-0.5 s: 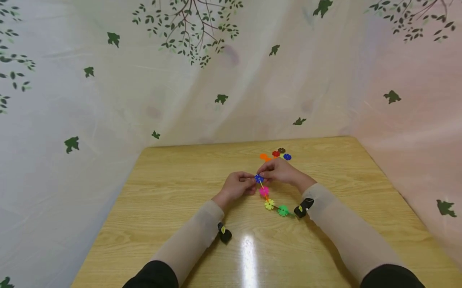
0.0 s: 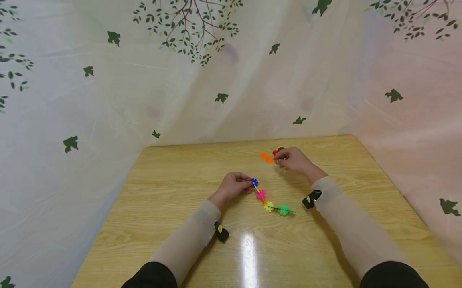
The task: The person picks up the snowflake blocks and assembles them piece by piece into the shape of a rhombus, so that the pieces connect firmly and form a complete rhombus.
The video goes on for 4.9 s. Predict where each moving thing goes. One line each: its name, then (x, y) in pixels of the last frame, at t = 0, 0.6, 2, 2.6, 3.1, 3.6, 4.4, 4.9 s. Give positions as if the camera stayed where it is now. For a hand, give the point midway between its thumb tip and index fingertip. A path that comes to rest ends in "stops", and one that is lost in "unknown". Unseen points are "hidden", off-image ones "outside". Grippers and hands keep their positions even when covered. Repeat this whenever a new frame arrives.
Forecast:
blue snowflake block: (287, 156) (287, 156) (268, 174) (260, 185) stops
right hand: (275, 161) (290, 153) (271, 175) (263, 187) (261, 188) (260, 188) (278, 168) (283, 167)

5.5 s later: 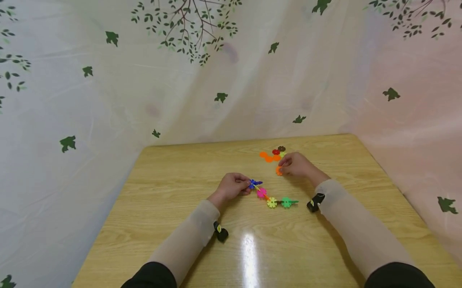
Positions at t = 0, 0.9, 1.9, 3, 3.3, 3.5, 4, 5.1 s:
orange snowflake block: (279, 170) (266, 180) stops
right hand: (280, 169) (268, 178) (264, 179) (287, 153) (286, 153) (284, 154) (284, 157) (286, 163)

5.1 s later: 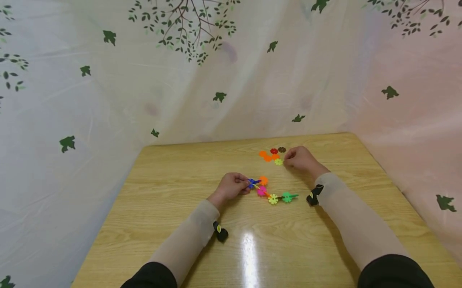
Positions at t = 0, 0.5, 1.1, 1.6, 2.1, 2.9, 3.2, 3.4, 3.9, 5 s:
blue snowflake block: (256, 182) (257, 181) (256, 182) (256, 182) (255, 181) (255, 181) (255, 180) (255, 180) (255, 181) (250, 194)
orange snowflake block: (263, 181) (263, 181) (263, 180) (263, 182) (263, 181) (263, 180) (262, 179) (262, 179) (262, 179) (256, 188)
yellow snowflake block: (279, 162) (278, 162) (271, 175) (270, 178) (269, 178) (270, 178) (268, 175) (267, 175) (267, 176) (258, 183)
right hand: (285, 162) (280, 163) (273, 176) (273, 180) (272, 181) (272, 180) (269, 178) (268, 177) (267, 178) (276, 159)

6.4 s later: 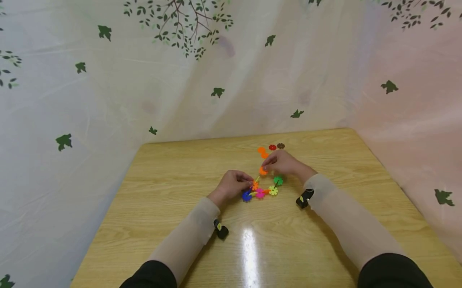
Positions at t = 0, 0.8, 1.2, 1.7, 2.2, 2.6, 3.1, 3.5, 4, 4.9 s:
orange snowflake block: (263, 171) (262, 174) (259, 176) (260, 177) (260, 177) (257, 176) (259, 180) stops
orange snowflake block: (265, 155) (265, 155) (265, 155) (265, 155) (265, 155) (265, 155) (264, 155) (265, 162) (263, 171) (259, 175)
right hand: (264, 167) (262, 171) (260, 173) (261, 172) (272, 157) (269, 155) (266, 156) (266, 162) (265, 172) (261, 176)

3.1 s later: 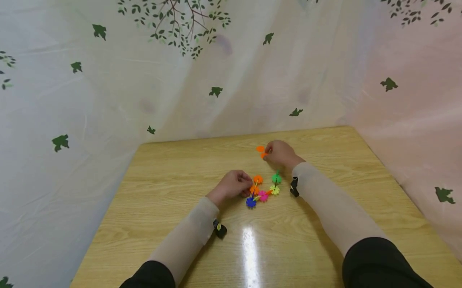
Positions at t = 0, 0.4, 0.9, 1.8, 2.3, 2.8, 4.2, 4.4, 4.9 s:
orange snowflake block: (263, 154) (265, 162) (263, 171) (259, 175) stops
right hand: (265, 156) (265, 162) (264, 172) (261, 176) (260, 177) (259, 177) (258, 178) (258, 178) (264, 164)

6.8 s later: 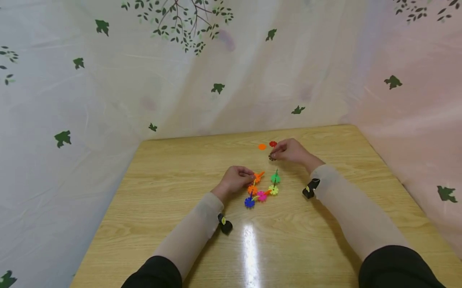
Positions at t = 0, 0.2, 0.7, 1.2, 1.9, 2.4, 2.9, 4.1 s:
brown snowflake block: (272, 157) (268, 164) (266, 168) (265, 168) (263, 170) stops
right hand: (273, 155) (269, 161) (267, 165) (266, 167) (265, 168) (266, 164) (276, 147) (278, 150)

